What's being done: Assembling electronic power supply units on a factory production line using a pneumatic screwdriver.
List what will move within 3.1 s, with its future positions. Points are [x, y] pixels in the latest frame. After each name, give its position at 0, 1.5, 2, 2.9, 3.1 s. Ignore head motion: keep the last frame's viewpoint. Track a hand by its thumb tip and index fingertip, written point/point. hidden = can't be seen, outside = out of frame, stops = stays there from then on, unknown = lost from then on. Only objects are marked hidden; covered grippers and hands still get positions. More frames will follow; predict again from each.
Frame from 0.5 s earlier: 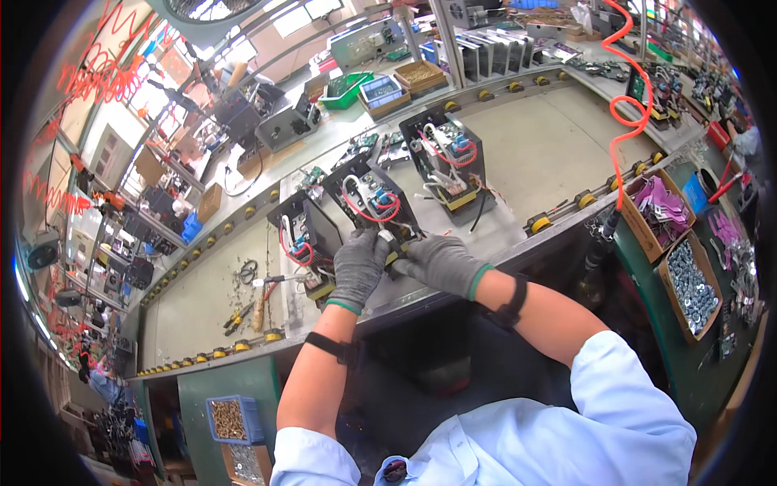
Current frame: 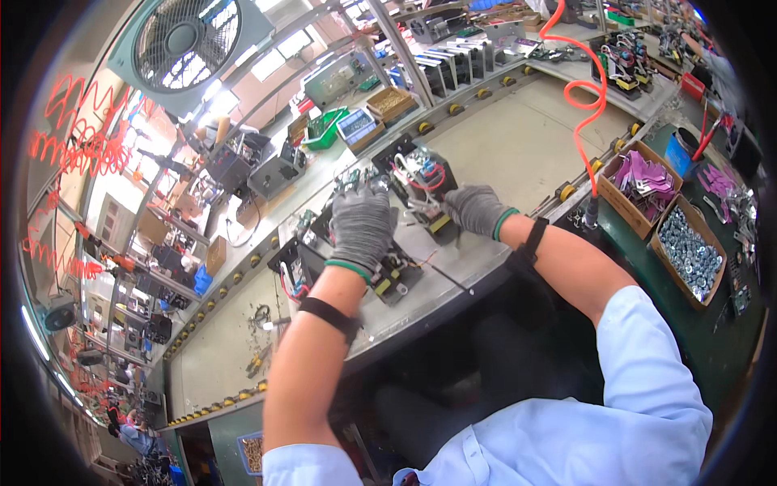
black power supply unit with red and white wires: [419, 182] [417, 175] [424, 177] [423, 178] [437, 172]
left hand: [391, 205]/[374, 190] [441, 213]/[422, 204] [446, 226]/[426, 199] [443, 210]/[440, 203] [446, 209]/[438, 200]
right hand: [445, 207]/[453, 208] [403, 174]/[414, 162] [451, 180]/[452, 186] [466, 214]/[466, 204] [472, 232]/[467, 213]

